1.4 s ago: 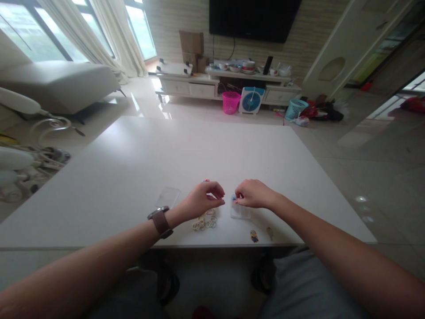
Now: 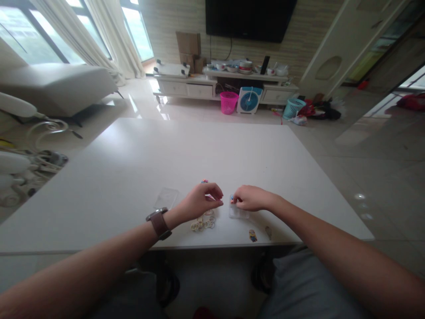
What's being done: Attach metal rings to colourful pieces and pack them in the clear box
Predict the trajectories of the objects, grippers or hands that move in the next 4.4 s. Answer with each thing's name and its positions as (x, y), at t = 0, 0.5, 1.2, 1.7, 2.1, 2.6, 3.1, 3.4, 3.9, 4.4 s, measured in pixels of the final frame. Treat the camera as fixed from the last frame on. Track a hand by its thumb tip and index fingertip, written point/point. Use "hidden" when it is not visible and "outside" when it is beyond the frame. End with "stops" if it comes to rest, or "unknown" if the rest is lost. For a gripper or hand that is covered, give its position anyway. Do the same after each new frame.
small purple piece: hidden hidden (223, 198) (225, 197) (231, 192) (234, 199) stops
left hand: (224, 203)/(221, 200) (224, 203)/(221, 200) (225, 200)/(222, 195) (225, 198)/(222, 193) (224, 193)/(221, 194) (220, 189)/(216, 193) (220, 189)/(216, 193) (217, 188)/(214, 191) (209, 200)/(212, 197) (206, 202)/(210, 202)
right hand: (236, 204)/(234, 206) (235, 201)/(237, 203) (235, 194)/(232, 196) (230, 201)/(226, 203) (234, 195)/(232, 196) (233, 201)/(237, 199) (232, 200)/(236, 200) (238, 194)/(238, 193) (241, 192)/(239, 192) (239, 195)/(239, 194)

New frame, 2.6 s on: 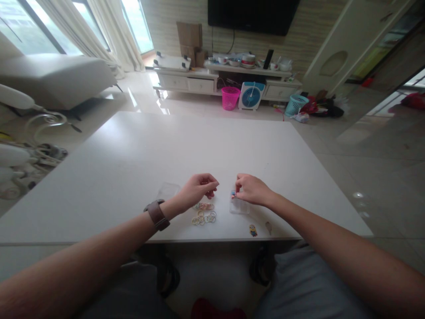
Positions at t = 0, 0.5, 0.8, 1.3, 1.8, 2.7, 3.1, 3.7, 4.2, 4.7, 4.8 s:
small magenta piece: hidden hidden (207, 193) (207, 193) (208, 195) (224, 190) (225, 192) (226, 190) (228, 192) (236, 197) (236, 198)
left hand: (221, 184)/(217, 188) (221, 184)/(217, 187) (219, 183)/(215, 186) (210, 195)/(213, 193) (206, 197)/(211, 197) (227, 193)/(224, 189) (227, 195)/(223, 191) (229, 192)/(224, 190) (226, 190)/(224, 190) (217, 187)/(217, 186) (217, 187)/(217, 186)
right hand: (234, 196)/(238, 195) (233, 196)/(237, 195) (238, 190)/(238, 189) (242, 188)/(240, 188) (239, 191)/(240, 190) (230, 196)/(228, 195) (228, 196)/(228, 195) (227, 195)/(228, 195) (231, 192)/(231, 194) (236, 196)/(238, 197) (235, 197)/(238, 197)

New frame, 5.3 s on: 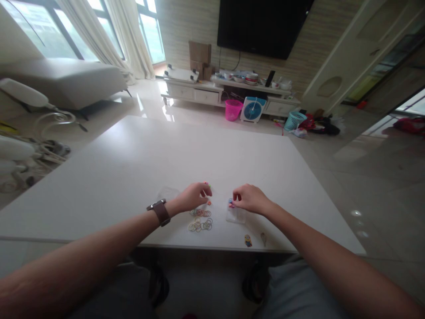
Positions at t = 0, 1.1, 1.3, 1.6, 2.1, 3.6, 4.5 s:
small orange piece: (209, 203) (225, 200) (224, 201) (225, 201) (235, 202) (231, 206) (231, 207)
left hand: (208, 199)/(211, 198) (226, 205)/(225, 197) (225, 203)/(224, 196) (225, 202)/(224, 196) (224, 203)/(223, 197) stops
right hand: (232, 204)/(236, 203) (227, 202)/(223, 203) (227, 202)/(225, 203) (227, 203)/(226, 204) (237, 202)/(237, 204) stops

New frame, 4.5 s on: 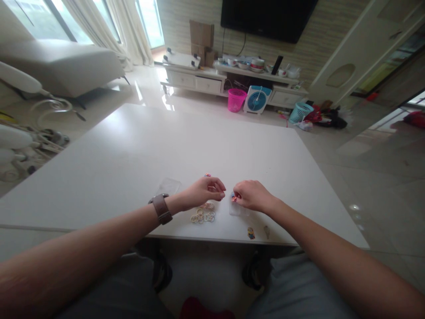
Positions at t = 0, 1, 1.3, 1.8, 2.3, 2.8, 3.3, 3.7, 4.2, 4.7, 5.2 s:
small pink piece: (224, 193) (226, 192) (227, 193) (237, 196) (237, 197) stops
left hand: (227, 197)/(224, 193) (228, 193)/(226, 189) (229, 193)/(226, 191) (229, 195)/(226, 192) (226, 192)/(224, 192) (226, 193)/(225, 193) (225, 193)/(224, 193) (224, 193)/(223, 193) (222, 191)/(222, 192) (216, 184)/(217, 185) (200, 178)/(202, 178)
right hand: (237, 198)/(239, 199) (229, 197)/(227, 198) (231, 197)/(229, 198) (237, 196)/(240, 197) (235, 198)/(240, 200) (234, 199)/(235, 193) (238, 196)/(239, 195) (234, 201)/(235, 200) (235, 201)/(237, 199) (237, 199)/(239, 198) (246, 198)/(242, 193)

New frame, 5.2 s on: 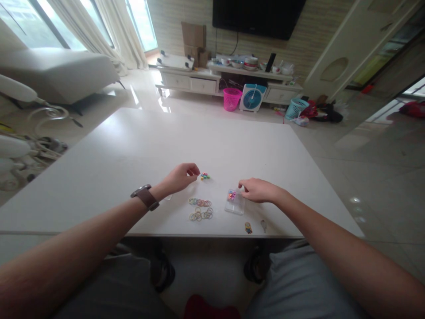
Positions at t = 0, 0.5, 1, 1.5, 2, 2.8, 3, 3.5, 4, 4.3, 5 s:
clear plastic compartment box: (235, 202) (232, 202) (228, 199) stops
left hand: (196, 177)/(199, 177) (200, 191)/(203, 190) (203, 181)/(209, 173) (204, 185)/(207, 182) (206, 186)/(210, 185) (205, 187)/(212, 181) (205, 187)/(209, 183) (206, 189)/(207, 186) (208, 189)/(211, 185) stops
right hand: (243, 194)/(239, 190) (241, 215)/(232, 192) (238, 206)/(228, 186) (237, 204)/(227, 190) stops

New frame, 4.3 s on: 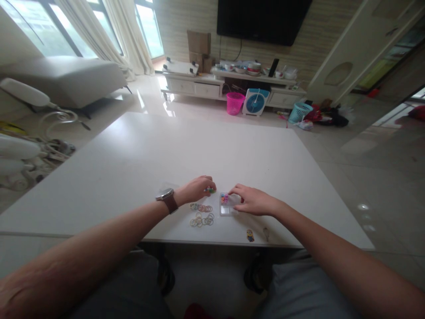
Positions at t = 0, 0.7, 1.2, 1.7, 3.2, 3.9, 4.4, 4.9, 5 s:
small green piece: (211, 190) (210, 189) (210, 189) (211, 191) (214, 195) (219, 199) (220, 200) (234, 203) (235, 202)
left hand: (211, 193)/(216, 193) (210, 190)/(213, 193) (211, 189)/(212, 192) (211, 191)/(212, 193) (212, 198)/(214, 200) (217, 202)/(224, 196) (223, 206)/(227, 195) (218, 203)/(223, 201) (213, 198)/(219, 197)
right hand: (236, 207)/(227, 197) (236, 208)/(227, 198) (236, 208)/(227, 198) (236, 208)/(227, 198) (235, 205)/(228, 196) (227, 199)/(223, 199) (226, 202)/(223, 206) (236, 205)/(236, 208) (237, 206)/(236, 209)

